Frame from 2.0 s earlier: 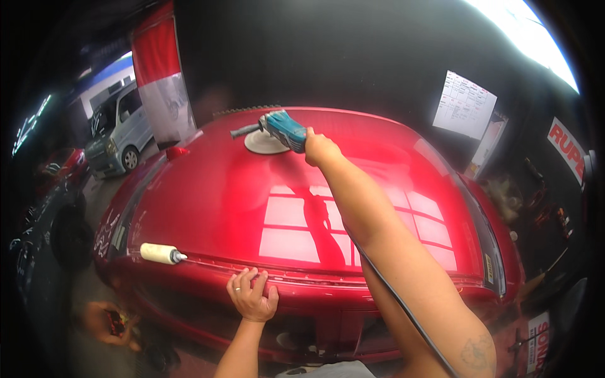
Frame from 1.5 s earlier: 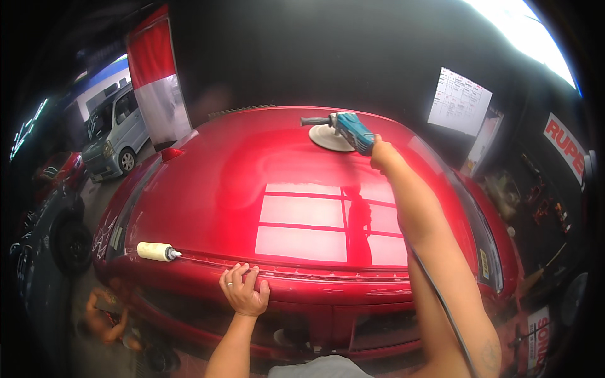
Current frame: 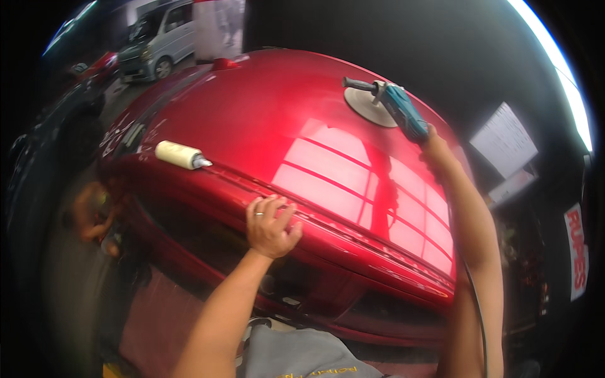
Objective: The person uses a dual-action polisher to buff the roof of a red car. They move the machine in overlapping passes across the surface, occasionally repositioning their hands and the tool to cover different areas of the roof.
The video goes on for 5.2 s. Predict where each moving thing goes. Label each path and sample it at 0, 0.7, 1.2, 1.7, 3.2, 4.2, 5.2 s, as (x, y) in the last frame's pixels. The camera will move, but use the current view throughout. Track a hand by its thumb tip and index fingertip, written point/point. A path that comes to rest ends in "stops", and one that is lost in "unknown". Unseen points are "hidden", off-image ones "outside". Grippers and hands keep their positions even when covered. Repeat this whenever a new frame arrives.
teal electric polisher with round pad: (392, 105) (395, 113) (459, 165) (378, 110) (455, 179) (355, 117) (459, 197)
left hand: (299, 222)/(293, 206) (301, 221)/(294, 205) (311, 221)/(303, 204) (300, 221)/(294, 205) (295, 219)/(288, 203) (288, 218)/(283, 202) (287, 216)/(282, 200)
right hand: (425, 156)/(429, 125) (430, 168)/(432, 135) (476, 221)/(489, 192) (421, 170)/(423, 134) (465, 242)/(482, 211) (396, 173)/(396, 138) (465, 265)/(483, 233)

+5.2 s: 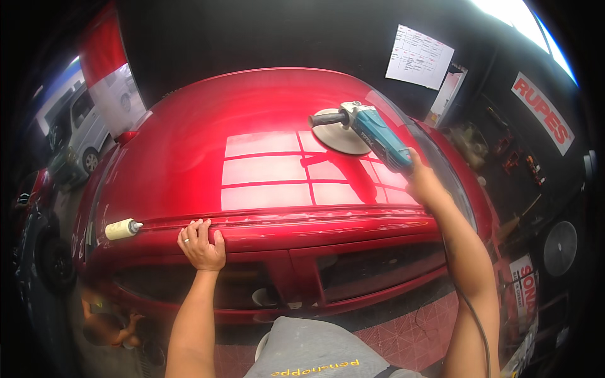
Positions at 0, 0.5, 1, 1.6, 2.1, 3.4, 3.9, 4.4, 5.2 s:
teal electric polisher with round pad: (366, 129) (319, 123) (237, 127) (258, 116) (349, 113) (324, 119) (230, 129) (240, 125) (344, 97)
right hand: (411, 186)/(411, 147) (381, 173)/(373, 133) (309, 155)/(292, 119) (312, 148)/(304, 118) (386, 156)/(388, 127) (377, 177)/(377, 130) (298, 167)/(286, 121) (304, 154)/(291, 122) (377, 133)/(379, 108)

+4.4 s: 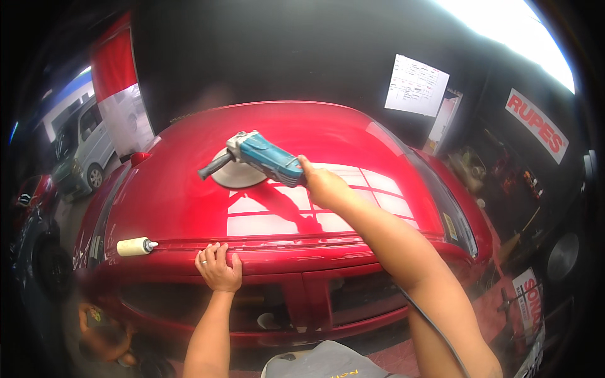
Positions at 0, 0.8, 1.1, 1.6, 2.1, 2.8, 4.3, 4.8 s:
teal electric polisher with round pad: (257, 157) (349, 132) (309, 130) (265, 129) (348, 125) (339, 122) (245, 121) (292, 119)
right hand: (315, 185)/(303, 156) (379, 164)/(381, 141) (348, 157)/(345, 135) (302, 154)/(297, 133) (375, 152)/(377, 134) (371, 147)/(369, 126) (285, 137)/(279, 117) (328, 141)/(325, 119)

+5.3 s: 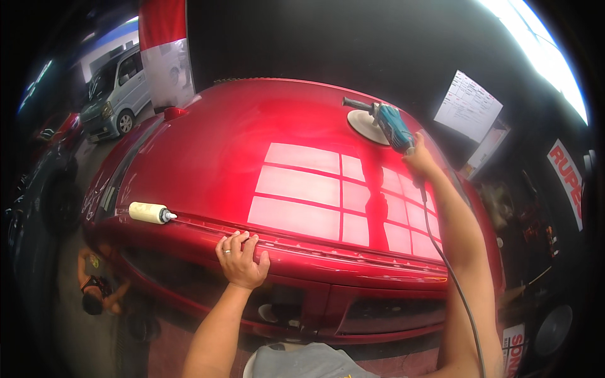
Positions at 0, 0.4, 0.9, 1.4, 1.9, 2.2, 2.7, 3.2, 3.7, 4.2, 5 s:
teal electric polisher with round pad: (387, 124) (403, 136) (397, 132) (397, 133) (376, 128) (377, 128) (344, 114) (289, 105) (323, 112) (383, 134) (284, 118)
right hand: (406, 159)/(418, 134) (417, 171)/(429, 149) (414, 169)/(422, 148) (415, 173)/(424, 152) (400, 170)/(408, 146) (402, 171)/(413, 136) (377, 153)/(385, 119) (335, 136)/(335, 103) (368, 149)/(365, 114) (416, 181)/(420, 144) (341, 155)/(330, 117)

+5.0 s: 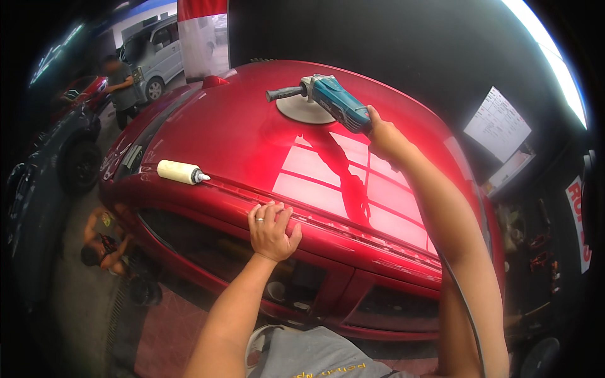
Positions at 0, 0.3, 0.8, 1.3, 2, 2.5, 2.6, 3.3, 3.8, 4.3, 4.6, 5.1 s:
teal electric polisher with round pad: (329, 100) (348, 106) (382, 122) (438, 161) (413, 156) (320, 115) (317, 114) (426, 170) (448, 197) (348, 136) (358, 123) (468, 188)
left hand: (298, 224)/(290, 210) (297, 223)/(289, 209) (296, 223)/(287, 209) (295, 222)/(287, 208) (296, 221)/(286, 207) (300, 224)/(292, 210) (301, 224)/(292, 209) (296, 221)/(287, 207) (293, 221)/(285, 207) (290, 222)/(285, 209) (285, 221)/(279, 206) (286, 219)/(279, 206)
right hand: (379, 144)/(373, 106) (395, 155)/(393, 117) (421, 179)/(425, 139) (458, 220)/(471, 185) (445, 222)/(455, 180) (385, 171)/(380, 128) (382, 168)/(375, 125) (457, 239)/(467, 197) (466, 270)/(483, 229) (400, 197)/(397, 153) (388, 176)/(393, 140) (473, 242)/(489, 215)

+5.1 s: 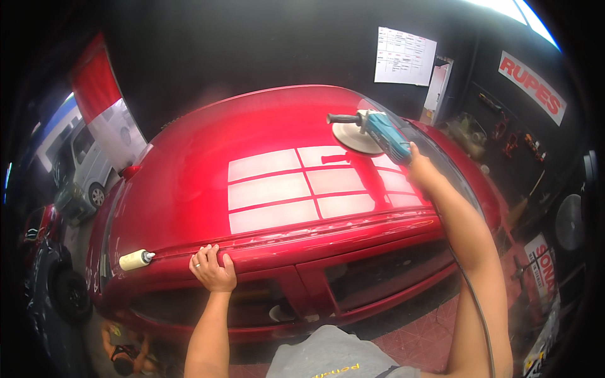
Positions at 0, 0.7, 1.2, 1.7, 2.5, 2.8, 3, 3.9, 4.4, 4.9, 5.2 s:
teal electric polisher with round pad: (376, 132) (291, 147) (260, 157) (376, 132) (273, 119) (229, 126) (240, 118) (351, 107) (298, 104) (230, 114) (218, 120)
right hand: (412, 175)/(414, 142) (344, 183)/(337, 149) (322, 189)/(308, 154) (413, 170)/(414, 143) (321, 137)/(313, 118) (274, 140)/(267, 121) (280, 135)/(277, 118) (385, 132)/(385, 114) (337, 118)/(332, 100) (267, 121)/(262, 106) (256, 123)/(251, 109)

